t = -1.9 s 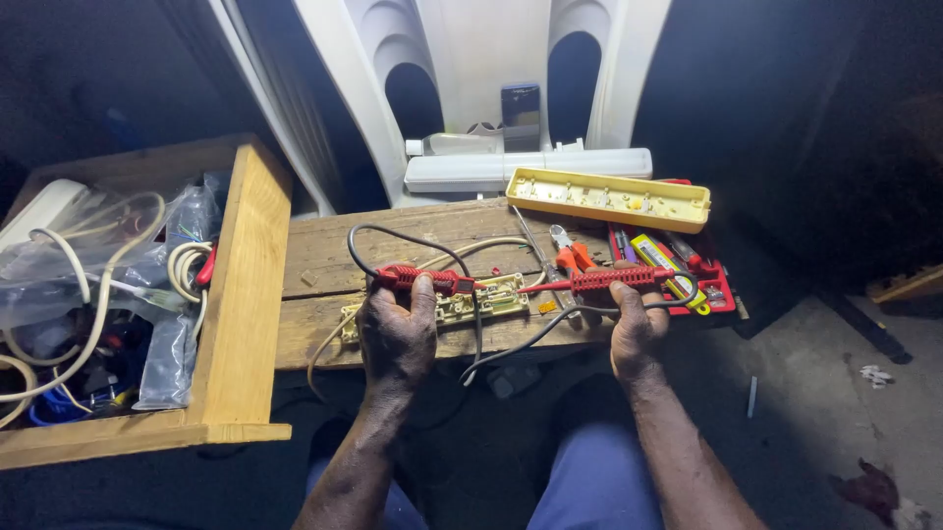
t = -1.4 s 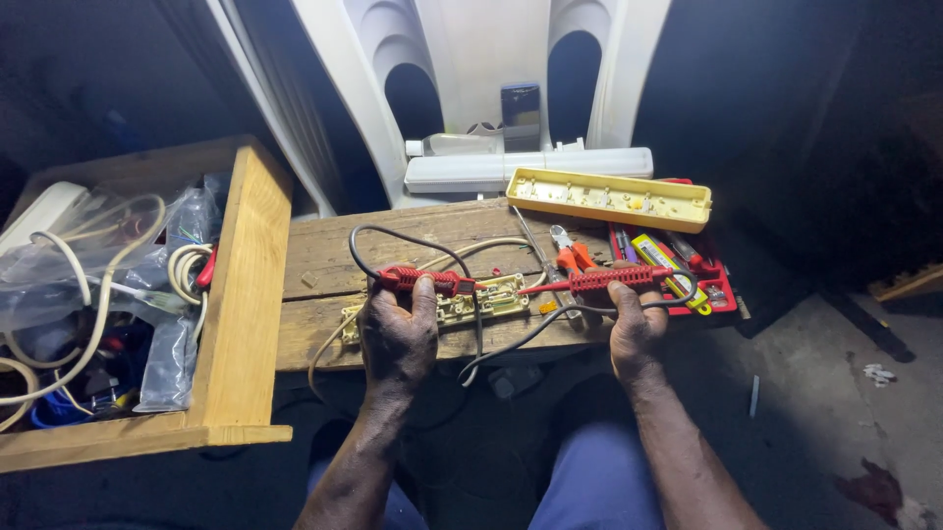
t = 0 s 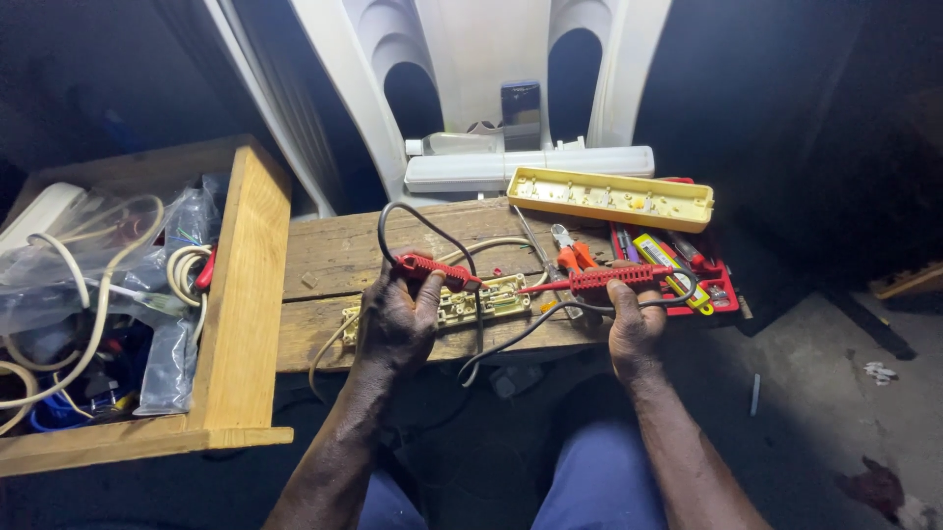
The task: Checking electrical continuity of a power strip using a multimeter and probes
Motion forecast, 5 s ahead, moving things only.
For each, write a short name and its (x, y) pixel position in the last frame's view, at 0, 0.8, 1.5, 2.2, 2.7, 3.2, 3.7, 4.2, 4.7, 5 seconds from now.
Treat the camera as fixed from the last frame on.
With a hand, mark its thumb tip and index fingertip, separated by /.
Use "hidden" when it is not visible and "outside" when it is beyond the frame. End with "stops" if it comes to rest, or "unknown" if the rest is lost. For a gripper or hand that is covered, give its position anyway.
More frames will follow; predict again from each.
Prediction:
thick red test probe with indicator: (439, 272) (436, 277) (405, 284) (404, 319) (410, 325) (242, 239) (351, 230) (315, 200) (294, 203) (268, 187)
slim red test probe: (604, 278) (603, 278) (613, 276) (551, 309) (506, 306) (423, 173) (347, 256) (346, 238) (335, 235) (377, 200)
left hand: (437, 271)/(425, 254) (432, 275)/(417, 262) (397, 281)/(386, 275) (401, 310)/(390, 301) (425, 318)/(422, 315) (268, 233)/(224, 212) (343, 264)/(355, 237) (320, 218)/(314, 204) (307, 204)/(296, 195) (279, 183)/(271, 181)
right hand: (605, 282)/(610, 263) (610, 281)/(614, 266) (626, 274)/(637, 258) (569, 291)/(583, 278) (544, 252)/(551, 277) (489, 156)/(470, 171) (385, 231)/(410, 243) (448, 208)/(458, 202) (347, 221)/(396, 232) (389, 192)/(401, 202)

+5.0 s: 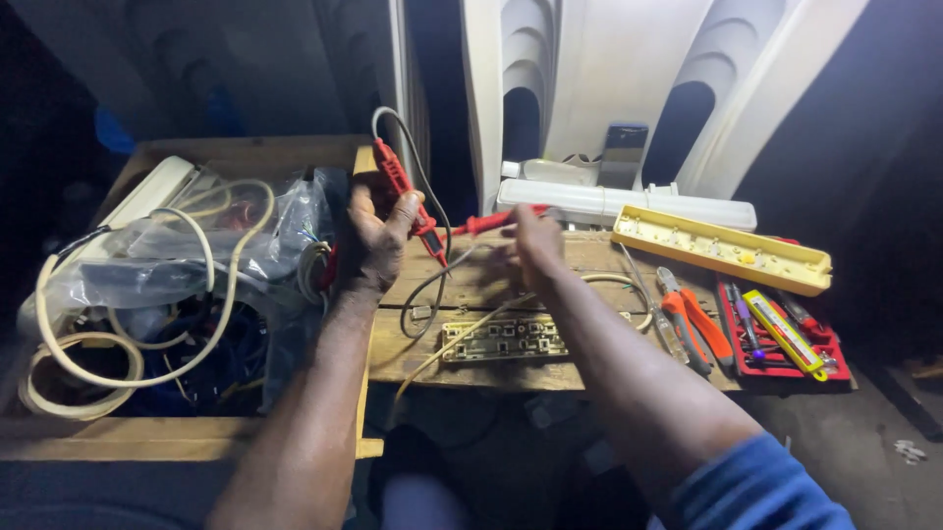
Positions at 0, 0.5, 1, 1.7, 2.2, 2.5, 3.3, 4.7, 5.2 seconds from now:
thick red test probe with indicator: (407, 196) (415, 198) (475, 242) (481, 257) (485, 258) (484, 257) (484, 262) (486, 222) (530, 250)
slim red test probe: (494, 221) (662, 232) (592, 256) (571, 265) (563, 267) (566, 264) (556, 270) (697, 241) (684, 252)
left hand: (419, 194)/(409, 191) (421, 187)/(408, 183) (490, 245)/(480, 228) (496, 261)/(488, 242) (494, 260)/(486, 241) (495, 263)/(485, 244) (498, 269)/(486, 249) (498, 224)/(487, 205) (544, 261)/(528, 241)
right hand: (502, 214)/(505, 224) (669, 204)/(661, 201) (578, 255)/(595, 247) (548, 268)/(562, 262) (539, 268)/(553, 261) (542, 270)/(556, 262) (534, 274)/(546, 268) (684, 244)/(675, 235) (666, 256)/(658, 244)

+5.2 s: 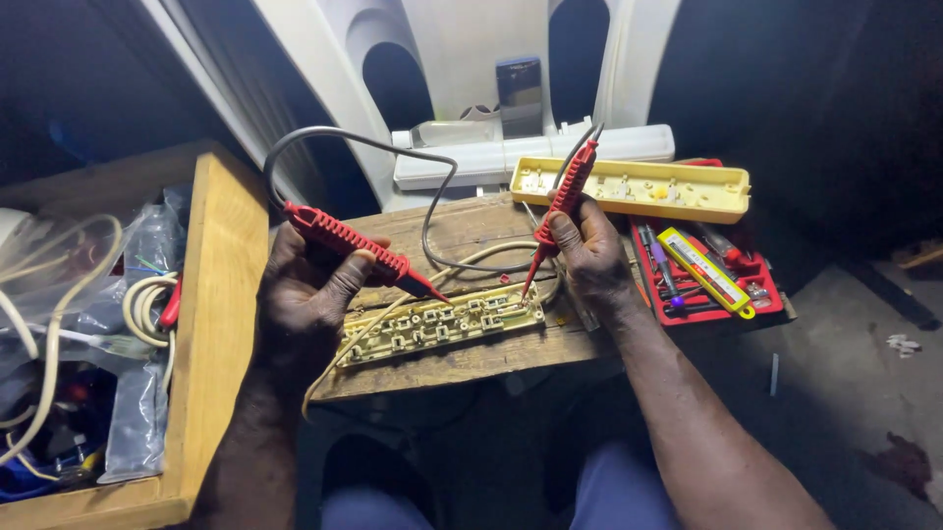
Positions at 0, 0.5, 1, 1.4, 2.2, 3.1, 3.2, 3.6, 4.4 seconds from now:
thick red test probe with indicator: (357, 247) (389, 249) (447, 241) (480, 220) (629, 137) (583, 222) stops
slim red test probe: (563, 206) (561, 211) (571, 190) (473, 163) (434, 250) (380, 258) (388, 259) (408, 268) (421, 274)
left hand: (373, 257)/(354, 237) (408, 254)/(386, 235) (451, 231)/(437, 219) (484, 212)/(469, 199) (411, 285)/(440, 246) (414, 271)/(388, 242) (422, 272)/(396, 242) (445, 282)/(416, 255) (454, 287)/(428, 261)
right hand: (552, 212)/(548, 198) (552, 214)/(549, 200) (560, 193)/(576, 176) (485, 202)/(468, 191) (610, 163)/(620, 132) (568, 240)/(580, 201) stops

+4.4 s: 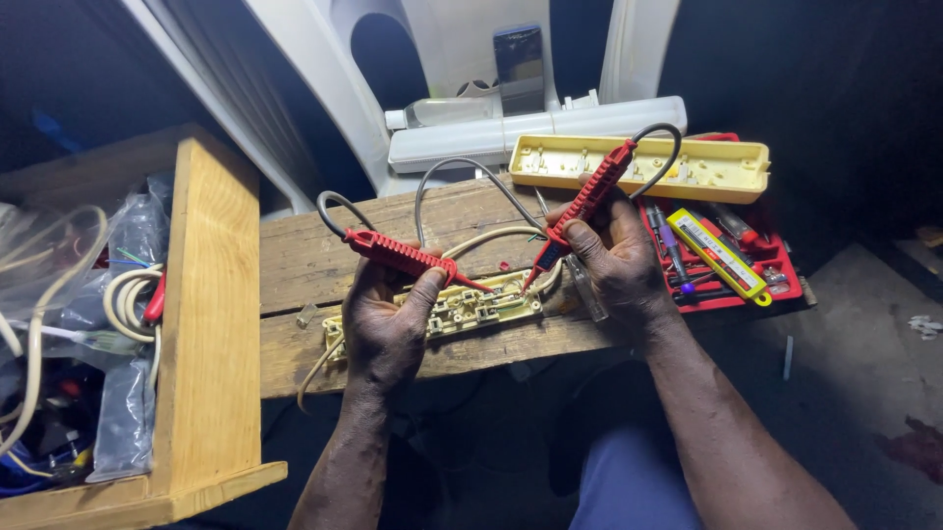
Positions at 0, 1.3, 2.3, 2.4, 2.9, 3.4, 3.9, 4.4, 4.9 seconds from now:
slim red test probe: (411, 259) (410, 261) (411, 264) (409, 265) (414, 263) (420, 262) (422, 254) (464, 256) (469, 257)
left hand: (447, 273)/(418, 246) (441, 273)/(414, 249) (444, 276)/(415, 250) (445, 277)/(417, 252) (445, 276)/(418, 250) (450, 274)/(424, 247) (453, 266)/(428, 240) (485, 269)/(467, 242) (488, 268)/(475, 243)

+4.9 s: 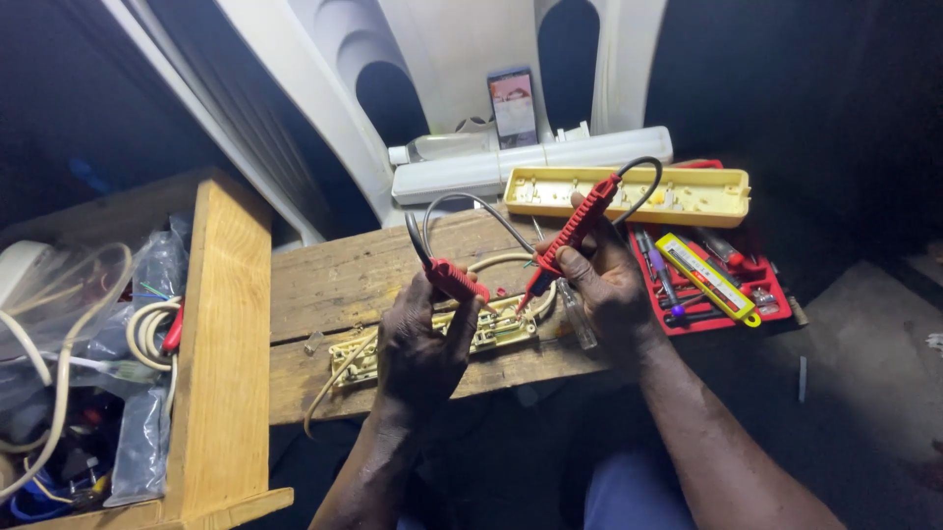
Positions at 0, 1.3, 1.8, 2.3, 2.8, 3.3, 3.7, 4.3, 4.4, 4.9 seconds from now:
thick red test probe with indicator: (572, 236) (569, 237) (571, 236) (573, 236) (573, 236) (574, 235) (573, 235) (571, 235) (572, 235) (557, 206)
slim red test probe: (461, 284) (460, 288) (458, 285) (460, 287) (461, 284) (460, 284) (452, 284) (463, 288) (457, 282) (288, 249)
left hand: (480, 294)/(467, 272) (475, 299)/(461, 274) (475, 298)/(461, 272) (476, 300)/(461, 275) (477, 298)/(464, 274) (475, 300)/(463, 274) (472, 297)/(456, 271) (486, 301)/(469, 287) (480, 296)/(454, 272) (302, 268)/(262, 223)
right hand: (564, 251)/(574, 199) (564, 252)/(572, 202) (565, 250)/(570, 205) (565, 250)/(574, 200) (566, 250)/(577, 201) (566, 251)/(574, 201) (566, 251)/(575, 201) (559, 250)/(567, 207) (560, 249)/(564, 216) (542, 220)/(548, 193)

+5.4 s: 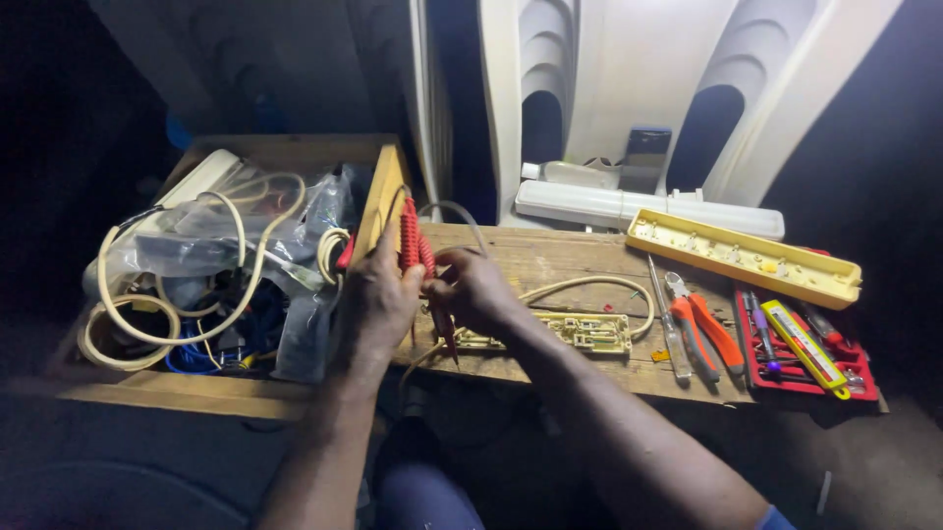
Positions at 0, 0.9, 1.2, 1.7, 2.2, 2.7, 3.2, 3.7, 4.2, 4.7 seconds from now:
thick red test probe with indicator: (435, 294) (425, 287) (416, 306) stops
slim red test probe: (410, 253) (425, 266) (413, 278) stops
left hand: (417, 268)/(396, 222) (435, 299)/(423, 293) (502, 311)/(507, 298) (506, 363)/(512, 350) (568, 407)/(575, 396) (566, 395)/(572, 383) (578, 351)/(585, 340) (600, 375)/(604, 365) (580, 416)/(584, 405) (572, 414)/(577, 403)
right hand: (420, 282)/(428, 265) (619, 302)/(610, 286) (641, 306)/(637, 291) (616, 350)/(617, 337) (591, 424)/(594, 407) (611, 423)/(613, 405) (600, 413)/(601, 400) (605, 420)/(606, 409) (602, 433)/(608, 417) (573, 441)/(570, 423)

